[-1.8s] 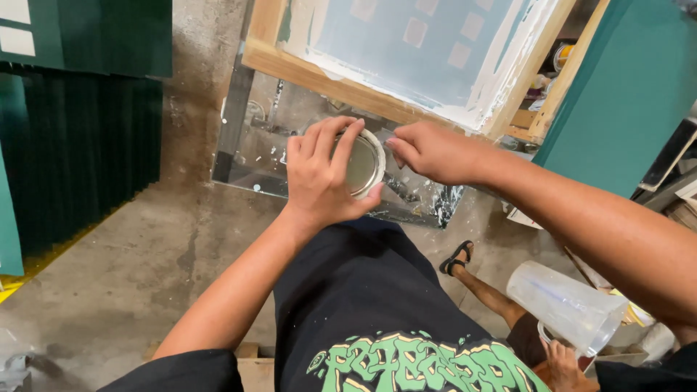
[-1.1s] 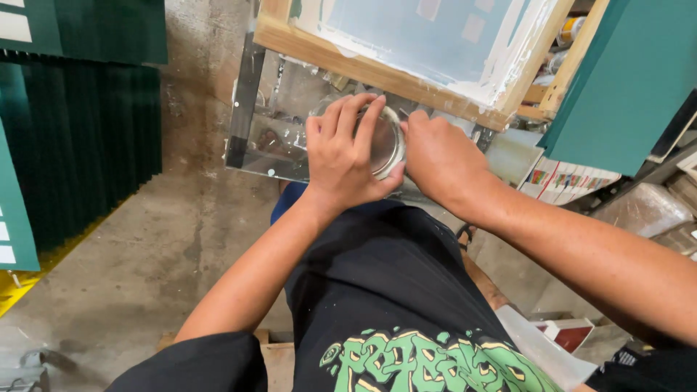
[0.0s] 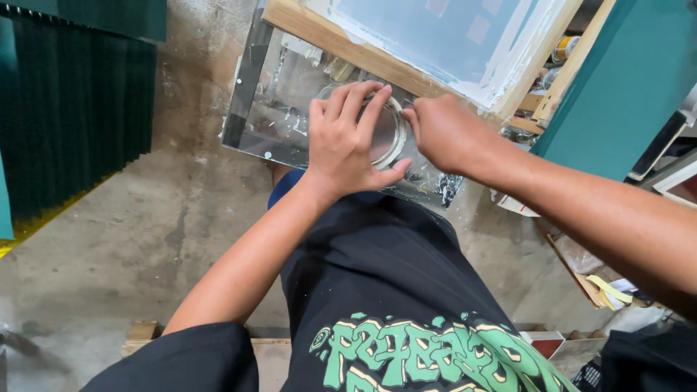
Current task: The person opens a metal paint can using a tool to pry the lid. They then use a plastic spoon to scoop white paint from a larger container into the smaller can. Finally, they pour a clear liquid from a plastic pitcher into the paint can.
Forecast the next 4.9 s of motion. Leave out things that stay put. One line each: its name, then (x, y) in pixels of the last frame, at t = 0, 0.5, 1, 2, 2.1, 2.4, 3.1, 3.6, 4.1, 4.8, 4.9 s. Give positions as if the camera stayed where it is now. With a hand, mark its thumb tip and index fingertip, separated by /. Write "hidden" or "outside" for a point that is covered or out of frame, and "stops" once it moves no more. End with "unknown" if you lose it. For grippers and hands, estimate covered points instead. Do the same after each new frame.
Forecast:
long steel ruler: (409, 111) (508, 170) (507, 167) (411, 107) (411, 106) (414, 100) (486, 160) (391, 108) (399, 103) (388, 121) (380, 114)
left hand: (406, 160)/(385, 89) (409, 165)/(390, 94) (407, 163)/(387, 91) (410, 162)/(386, 93) (411, 161)/(386, 93) (414, 159)/(385, 88) (405, 150)/(383, 78) (400, 148)/(368, 81) (394, 150)/(371, 82) (377, 157)/(372, 91) (374, 157)/(369, 92)
right hand: (405, 111)/(418, 125) (418, 119)/(426, 131) (418, 119)/(429, 130) (412, 114)/(425, 111) (417, 117)/(424, 116) (413, 104)/(419, 113) (400, 102)/(413, 121) (389, 107)/(397, 122) (396, 96)/(408, 127) (387, 105)/(397, 146) (383, 107)/(382, 144)

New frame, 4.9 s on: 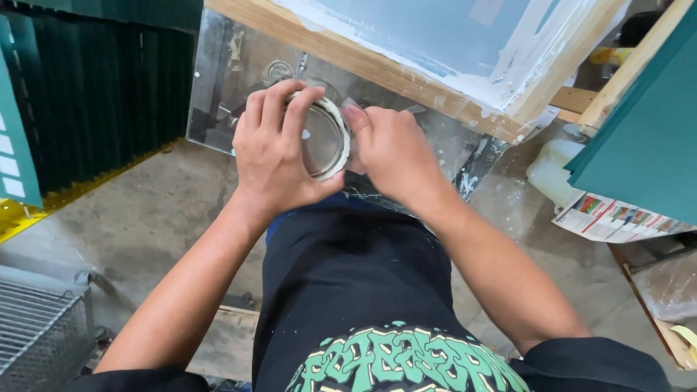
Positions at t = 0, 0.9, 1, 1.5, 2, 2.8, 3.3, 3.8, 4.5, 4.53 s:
small metal paint can: (316, 133) (320, 134) (319, 135) (314, 138) (314, 147) (326, 142) (334, 138) (319, 156) stops
long steel ruler: (352, 111) (482, 178) (492, 185) (402, 168) (488, 205) (386, 218) (359, 168) (354, 165) hidden hidden
left hand: (338, 160)/(318, 88) (338, 167)/(321, 90) (337, 166)/(325, 90) (333, 169)/(320, 98) (342, 183)/(323, 104) (341, 172)/(319, 113) (350, 186)/(322, 118) (315, 209)/(327, 124) (336, 200)/(339, 130) (335, 200)/(340, 130)
right hand: (347, 104)/(359, 143) (345, 100)/(362, 133) (356, 113)/(378, 143) (356, 105)/(375, 152) (342, 108)/(366, 135) (371, 167)/(358, 174) (366, 179)/(371, 190) (356, 182)/(367, 188) (364, 188)/(378, 182) (369, 188)/(381, 183)

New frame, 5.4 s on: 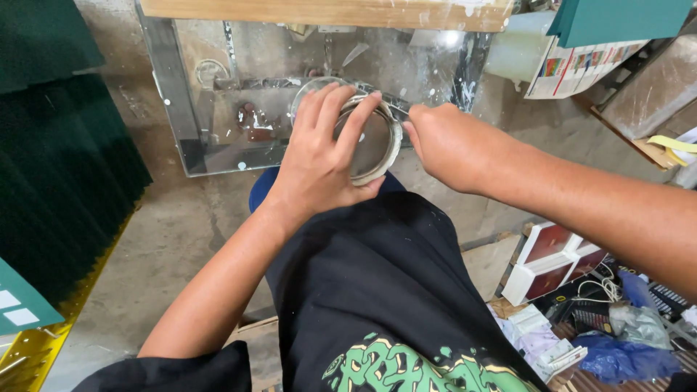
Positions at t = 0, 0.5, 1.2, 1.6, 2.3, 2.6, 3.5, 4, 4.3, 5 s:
small metal paint can: (348, 128) (339, 124) (355, 133) (361, 133) (358, 138) (368, 137) (364, 140) (363, 134) (357, 135) (344, 141)
long steel ruler: (399, 109) (391, 112) (402, 110) (402, 122) (390, 126) (387, 124) (387, 116) (546, 147) (582, 100) (555, 160)
left hand: (377, 175)/(376, 97) (377, 170)/(369, 90) (379, 176)/(384, 96) (377, 178)/(388, 96) (373, 186)/(382, 106) (375, 187)/(383, 109) (379, 182)/(380, 104) (377, 179)/(371, 98) (386, 171)/(363, 99) (382, 180)/(346, 102)
right hand: (405, 128)/(422, 132) (405, 145)/(415, 138) (405, 126)/(425, 127) (414, 157)/(422, 142) (402, 137)/(411, 145) (397, 146)/(408, 140) (394, 122)/(413, 130) (403, 128)/(401, 128) (379, 118)/(401, 127) (375, 130)/(392, 132)

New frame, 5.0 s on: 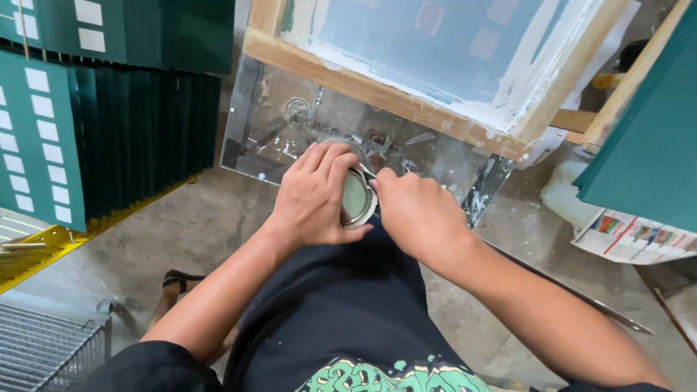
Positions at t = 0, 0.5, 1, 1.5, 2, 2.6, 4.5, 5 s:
small metal paint can: (345, 185) (342, 180) (343, 185) (339, 192) (345, 195) (359, 200) hidden hidden
long steel ruler: (512, 259) (541, 223) (578, 238) (376, 176) (392, 185) (387, 178) outside outside
left hand: (367, 225)/(353, 159) (373, 221)/(350, 156) (371, 224)/(349, 155) (367, 230)/(356, 163) (362, 229)/(358, 164) (370, 235)/(387, 169) unknown
right hand: (373, 186)/(390, 191) (377, 172)/(397, 186) (371, 170)/(386, 181) (372, 167)/(391, 190) (385, 181)/(403, 205) (391, 183)/(393, 205) outside outside

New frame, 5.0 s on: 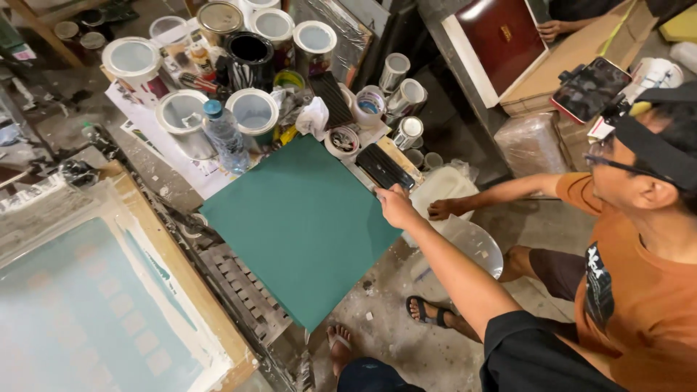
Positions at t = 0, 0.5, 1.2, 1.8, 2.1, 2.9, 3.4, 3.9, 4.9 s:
long steel ruler: (370, 183) (383, 177) (383, 177) hidden hidden hidden hidden hidden hidden
right hand: (380, 200)/(375, 187) (260, 381)/(254, 356) outside outside outside outside outside outside outside

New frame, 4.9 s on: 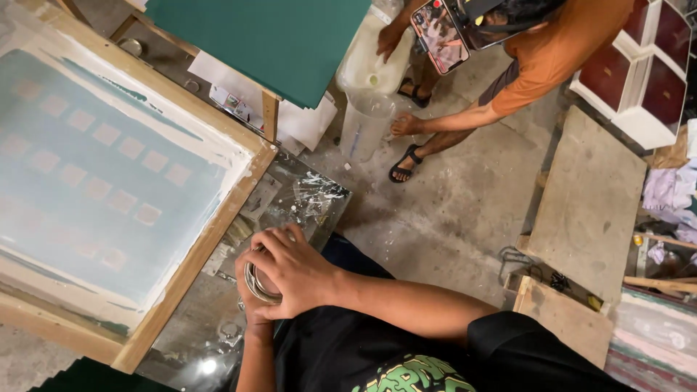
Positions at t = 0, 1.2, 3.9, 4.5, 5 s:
small metal paint can: (268, 274) (265, 260) (330, 271) stops
round metal can lid: (269, 278) (292, 271) (334, 213) stops
left hand: (253, 263)/(256, 246) (278, 261)/(243, 243) (335, 296)/(317, 291) (334, 288)/(314, 287) (329, 290)/(308, 287)
right hand: (260, 310)/(249, 259) (280, 310)/(278, 259) outside outside outside

